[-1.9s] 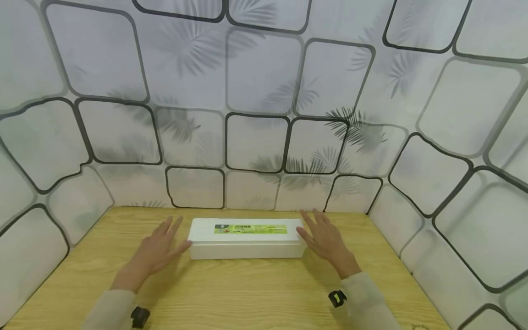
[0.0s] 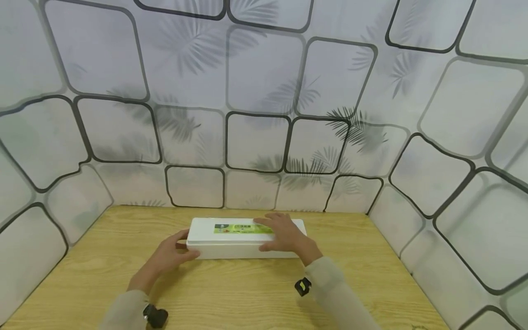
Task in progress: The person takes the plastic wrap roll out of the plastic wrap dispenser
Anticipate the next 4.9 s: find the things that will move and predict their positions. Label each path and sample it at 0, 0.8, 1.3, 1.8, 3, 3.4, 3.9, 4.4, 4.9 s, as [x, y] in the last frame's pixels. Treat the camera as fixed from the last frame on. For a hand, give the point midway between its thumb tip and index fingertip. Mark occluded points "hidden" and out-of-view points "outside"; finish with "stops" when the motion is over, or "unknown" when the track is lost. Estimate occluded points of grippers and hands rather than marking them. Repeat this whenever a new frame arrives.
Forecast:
white dispenser lid with green label: [246, 230] [246, 230] [246, 230] [246, 230] [249, 227] [254, 225] [262, 225] [269, 224] [277, 223]
right hand: [256, 234] [254, 235] [253, 236] [252, 237] [254, 234] [259, 233] [266, 232] [274, 231] [281, 230]

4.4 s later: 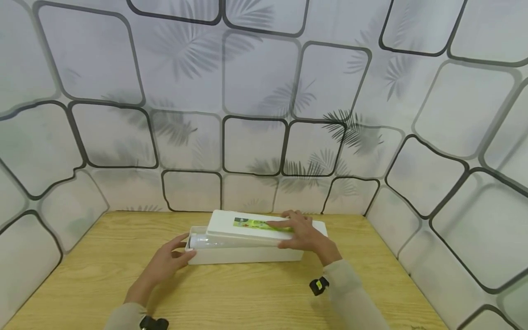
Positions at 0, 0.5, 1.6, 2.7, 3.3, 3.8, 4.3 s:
white dispenser lid with green label: [267, 227] [275, 226] [292, 224] [315, 227] [327, 228] [333, 229] [338, 229]
right hand: [272, 234] [279, 233] [296, 231] [318, 234] [328, 234] [333, 235] [338, 234]

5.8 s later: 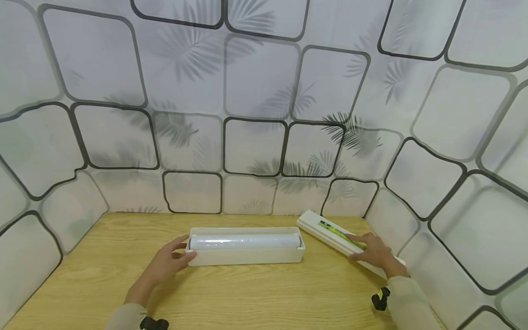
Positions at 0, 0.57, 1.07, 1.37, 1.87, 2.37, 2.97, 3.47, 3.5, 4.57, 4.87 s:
right hand: [347, 246] [347, 248] [348, 249] [348, 249] [324, 237] [301, 228] [284, 229] [279, 232] [278, 232] [274, 240] [274, 240]

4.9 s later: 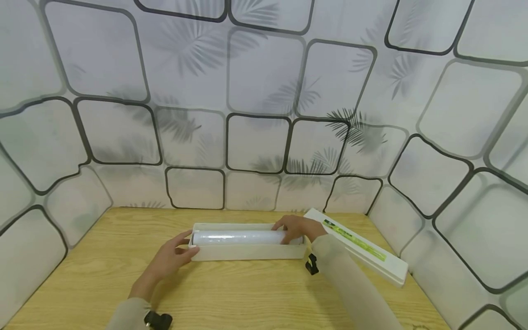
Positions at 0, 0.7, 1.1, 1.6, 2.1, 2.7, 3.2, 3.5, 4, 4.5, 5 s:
plastic wrap roll: [248, 237] [246, 235] [246, 235] [246, 235] [246, 235] [246, 235] [248, 232] [253, 231] [259, 231] [266, 231] [272, 232]
right hand: [277, 237] [274, 233] [274, 232] [274, 231] [274, 231] [274, 230] [279, 229] [283, 229] [290, 230] [297, 230] [304, 231]

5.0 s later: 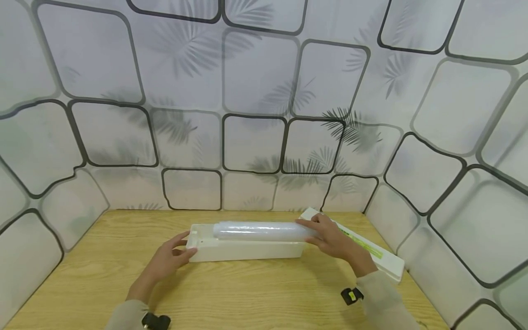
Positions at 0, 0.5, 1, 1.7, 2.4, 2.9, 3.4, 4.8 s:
plastic wrap roll: [269, 232] [278, 231] [287, 232] [300, 235] [310, 245] [308, 253] [305, 265] [305, 262]
right hand: [301, 230] [310, 230] [319, 233] [330, 236] [341, 245] [341, 251] [335, 259] [331, 256]

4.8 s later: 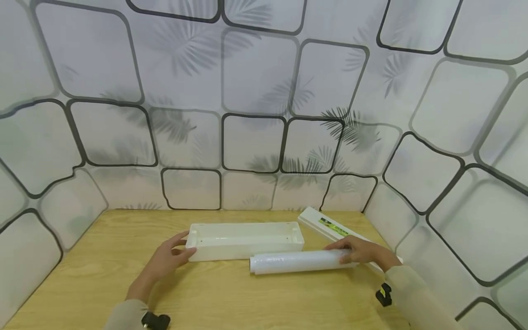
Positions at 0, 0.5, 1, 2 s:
right hand: [330, 255] [330, 256] [314, 238] unknown

